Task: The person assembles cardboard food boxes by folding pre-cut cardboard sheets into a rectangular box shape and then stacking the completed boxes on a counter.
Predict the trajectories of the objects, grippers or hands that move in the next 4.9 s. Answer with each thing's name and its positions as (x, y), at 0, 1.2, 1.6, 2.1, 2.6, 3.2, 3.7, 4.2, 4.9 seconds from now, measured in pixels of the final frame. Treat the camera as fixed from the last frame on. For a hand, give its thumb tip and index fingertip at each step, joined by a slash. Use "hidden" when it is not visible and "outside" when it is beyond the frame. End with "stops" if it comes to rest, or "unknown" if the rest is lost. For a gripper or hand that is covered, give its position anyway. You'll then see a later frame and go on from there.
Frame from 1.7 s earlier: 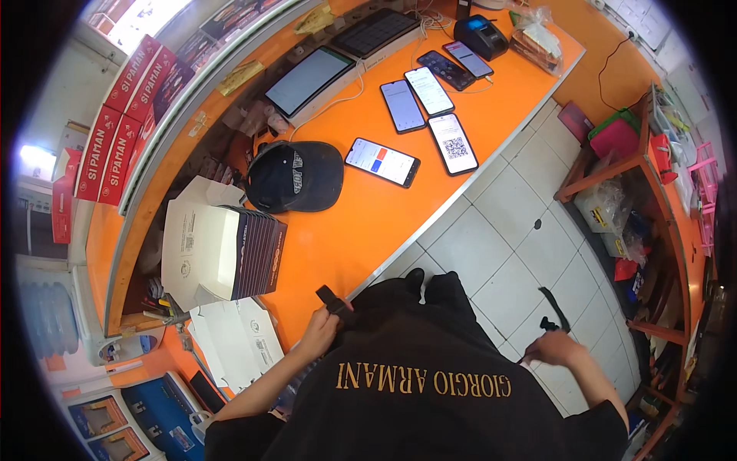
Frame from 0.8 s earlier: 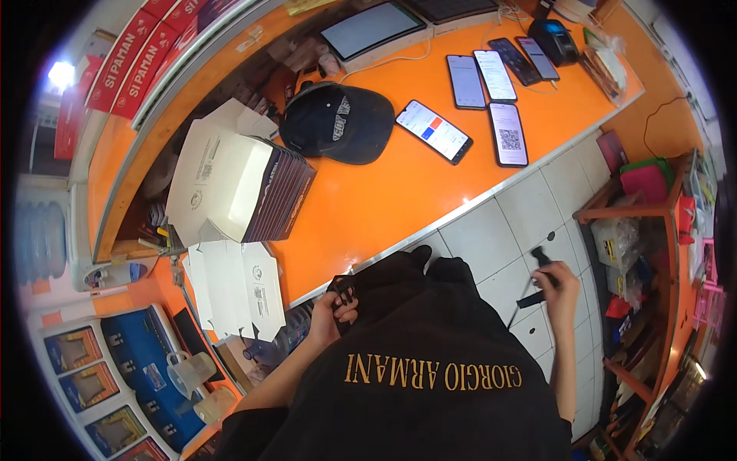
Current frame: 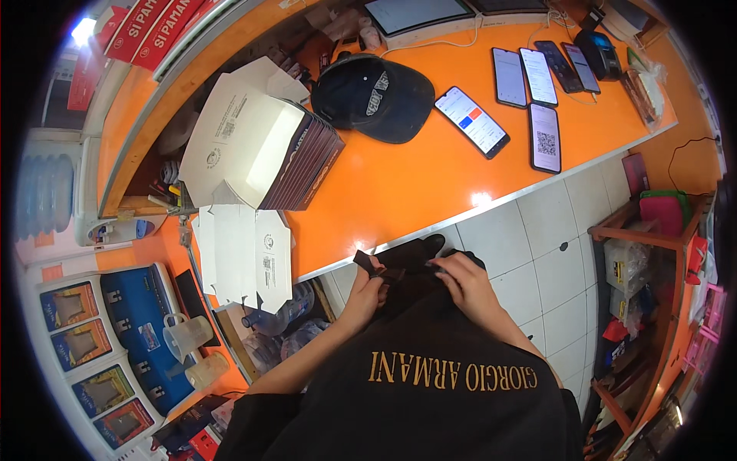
left hand: (383, 274)/(380, 265) (420, 281)/(416, 268) (417, 272)/(411, 271) (417, 271)/(409, 270) (414, 263)/(410, 268) (430, 268)/(419, 263) (425, 269)/(415, 256) (421, 266)/(417, 265) (342, 310)/(339, 303)
right hand: (442, 273)/(438, 258) (437, 280)/(434, 269) (444, 274)/(442, 263) (438, 279)/(434, 265) (436, 277)/(431, 262) (457, 308)/(462, 289) (468, 287)/(466, 280) (465, 283)/(458, 283) (454, 285)/(450, 284)

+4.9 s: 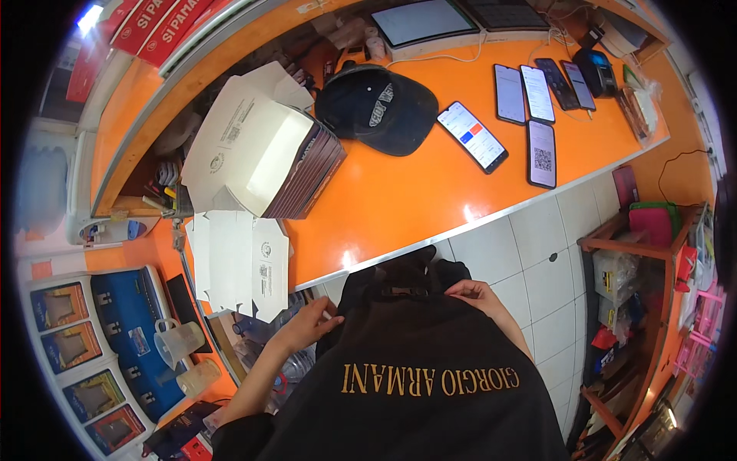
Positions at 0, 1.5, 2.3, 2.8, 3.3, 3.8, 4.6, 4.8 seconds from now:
blue and orange cardboard food box with white inside: (240, 262) (240, 262) (240, 262) (240, 262) (233, 258) (172, 293) (143, 265) (136, 279)
left hand: (341, 320)/(337, 313) (405, 294)/(402, 288) (444, 283)/(436, 291) (353, 299)/(342, 284) (288, 277)/(275, 256) (138, 335)/(145, 301) (129, 287)/(133, 269) (131, 278)/(129, 266)
right hand: (452, 296)/(447, 295) (462, 302)/(469, 306) (504, 228)/(505, 229) (376, 272)/(376, 265) (279, 262)/(288, 248) (210, 310)/(182, 311) (159, 324)/(140, 315) (130, 298)/(114, 278)

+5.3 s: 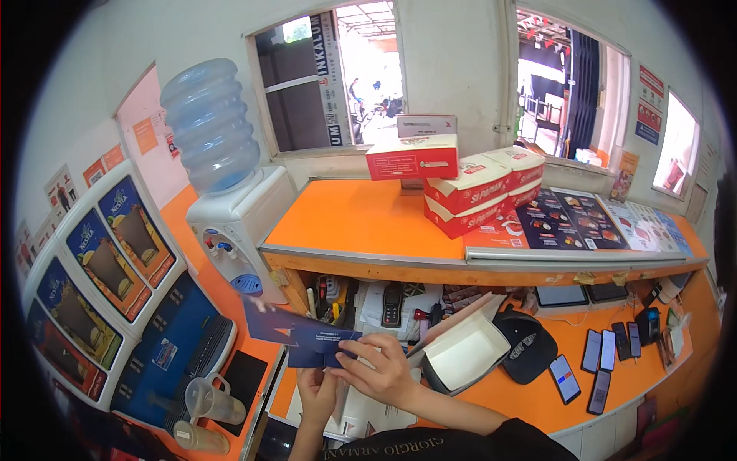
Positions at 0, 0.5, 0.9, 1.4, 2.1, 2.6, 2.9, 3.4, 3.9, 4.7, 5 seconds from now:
blue and orange cardboard food box with white inside: (309, 346) (315, 364) (308, 367) (312, 365) (293, 361) (282, 375) (300, 374) (341, 392) (346, 387) (327, 367) (432, 371)
left hand: (336, 368)/(329, 347) (327, 405)/(333, 390) (323, 408)/(327, 398) (345, 419)/(345, 398) (260, 372)/(274, 362) (299, 382)/(294, 367) (318, 386)/(310, 366) (340, 421)/(341, 410) (342, 419)/(346, 412) (369, 419)/(358, 392) (377, 420)/(340, 337)
right hand: (343, 369)/(343, 357) (345, 396)/(330, 384) (344, 401)/(339, 396) (354, 351)/(355, 325) (327, 428)/(315, 416) (329, 401)/(324, 384) (327, 388)/(325, 378) (346, 407)/(338, 396) (347, 402)/(346, 390) (372, 402)/(372, 347) (454, 429)/(511, 330)

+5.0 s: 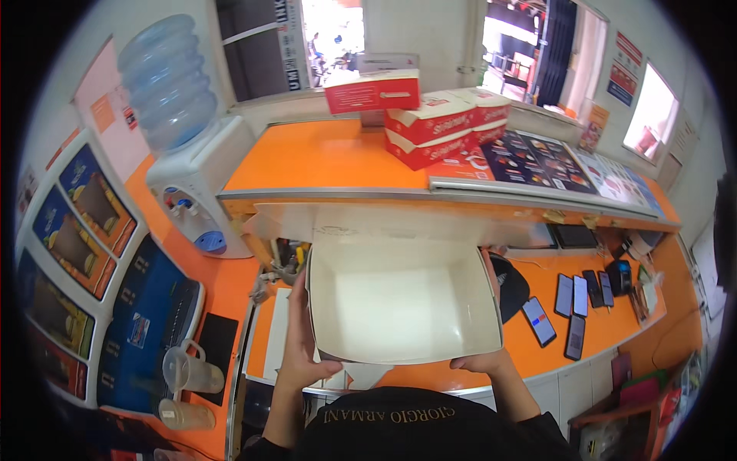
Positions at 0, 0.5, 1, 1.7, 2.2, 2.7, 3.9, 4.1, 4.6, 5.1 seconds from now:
blue and orange cardboard food box with white inside: (401, 297) (482, 305) (440, 279) (446, 293) (444, 293) (453, 303) (449, 298) stops
stack of nested open cardboard boxes: (431, 286) (431, 286) (431, 286) (450, 309) (448, 321) (452, 325) (443, 314) stops
single red Si Paman box: (372, 92) (372, 92) (372, 92) (372, 92) (372, 92) (372, 92) (380, 80) (432, 66) (458, 72) (424, 69)
stack of four red Si Paman boxes: (446, 127) (446, 127) (446, 127) (446, 127) (446, 127) (446, 127) (446, 127) (446, 127) (449, 145) (433, 150)
left hand: (349, 362)/(301, 274) (447, 353)/(433, 297) (419, 308)/(402, 282) (405, 307)/(406, 274) (406, 304)/(411, 270) (406, 308)/(415, 275) (365, 86)/(327, 77) (442, 67)/(405, 22) (457, 105)/(432, 55) (423, 102)/(396, 59)
right hand: (433, 367)/(482, 256) (531, 310)/(525, 283) (476, 281)/(475, 252) (477, 323)/(484, 285) (471, 313)/(482, 290) (494, 303)/(498, 290) (500, 209)/(504, 205) (502, 147)/(510, 130) (504, 102)/(510, 106) (502, 104)/(510, 103)

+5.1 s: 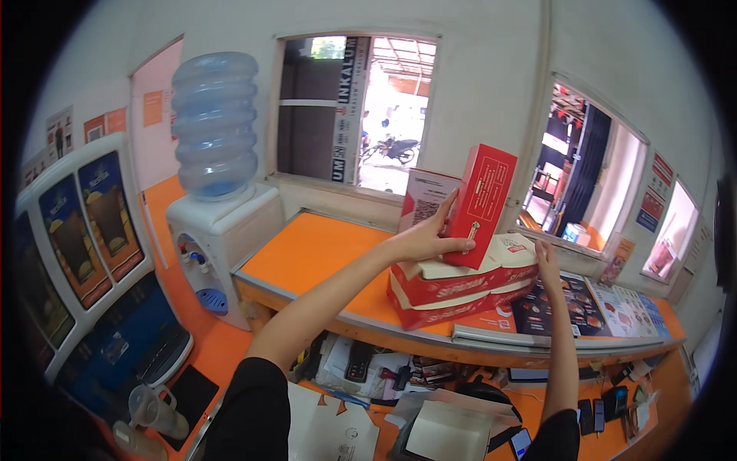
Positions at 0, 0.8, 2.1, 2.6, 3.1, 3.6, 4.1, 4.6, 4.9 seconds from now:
single red Si Paman box: (479, 206) (278, 157) (288, 164) (295, 175) (334, 173) stops
stack of four red Si Paman boxes: (463, 282) (334, 226) (334, 215) (336, 211) stops
left hand: (471, 247)/(453, 188) (294, 186)/(287, 158) (275, 182)/(263, 141) (286, 192)/(282, 163) (341, 201)/(328, 168) (356, 197)/(349, 163) (340, 173)/(339, 163) (333, 173)/(333, 159) (303, 301)/(295, 279)
right hand: (541, 243)/(547, 239) (371, 236)/(388, 217) (382, 219)/(386, 199) (395, 215)/(396, 202) (398, 229)/(396, 205) (395, 226)/(394, 204) (394, 226)/(394, 205) (392, 226)/(397, 203) (406, 349)/(415, 353)

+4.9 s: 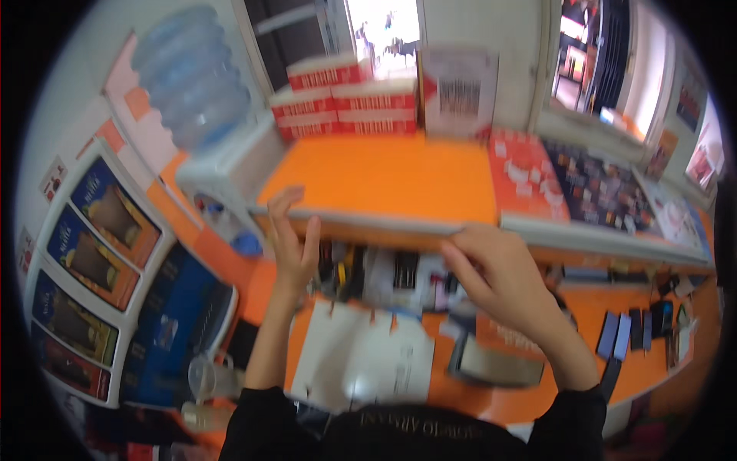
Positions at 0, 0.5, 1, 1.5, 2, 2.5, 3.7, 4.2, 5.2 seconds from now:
blue and orange cardboard food box with white inside: (363, 360) (366, 365) (357, 367) (322, 377) (371, 385) (365, 387) (355, 392) (361, 376) (327, 408)
left hand: (315, 218)/(300, 196) (395, 397)/(386, 373) (379, 387)/(373, 367) (257, 373)/(275, 354) (340, 361)/(348, 344) (380, 367)/(383, 349) (364, 401)/(365, 393) (374, 410)/(374, 405) (327, 381)/(331, 358)
right hand: (439, 251)/(452, 255) (417, 392)/(432, 378) (394, 380)/(417, 360) (406, 426)/(384, 417) (361, 432)/(350, 417) (396, 392)/(401, 377) (390, 396)/(390, 391) (396, 370)/(410, 347) (365, 428)/(369, 407)

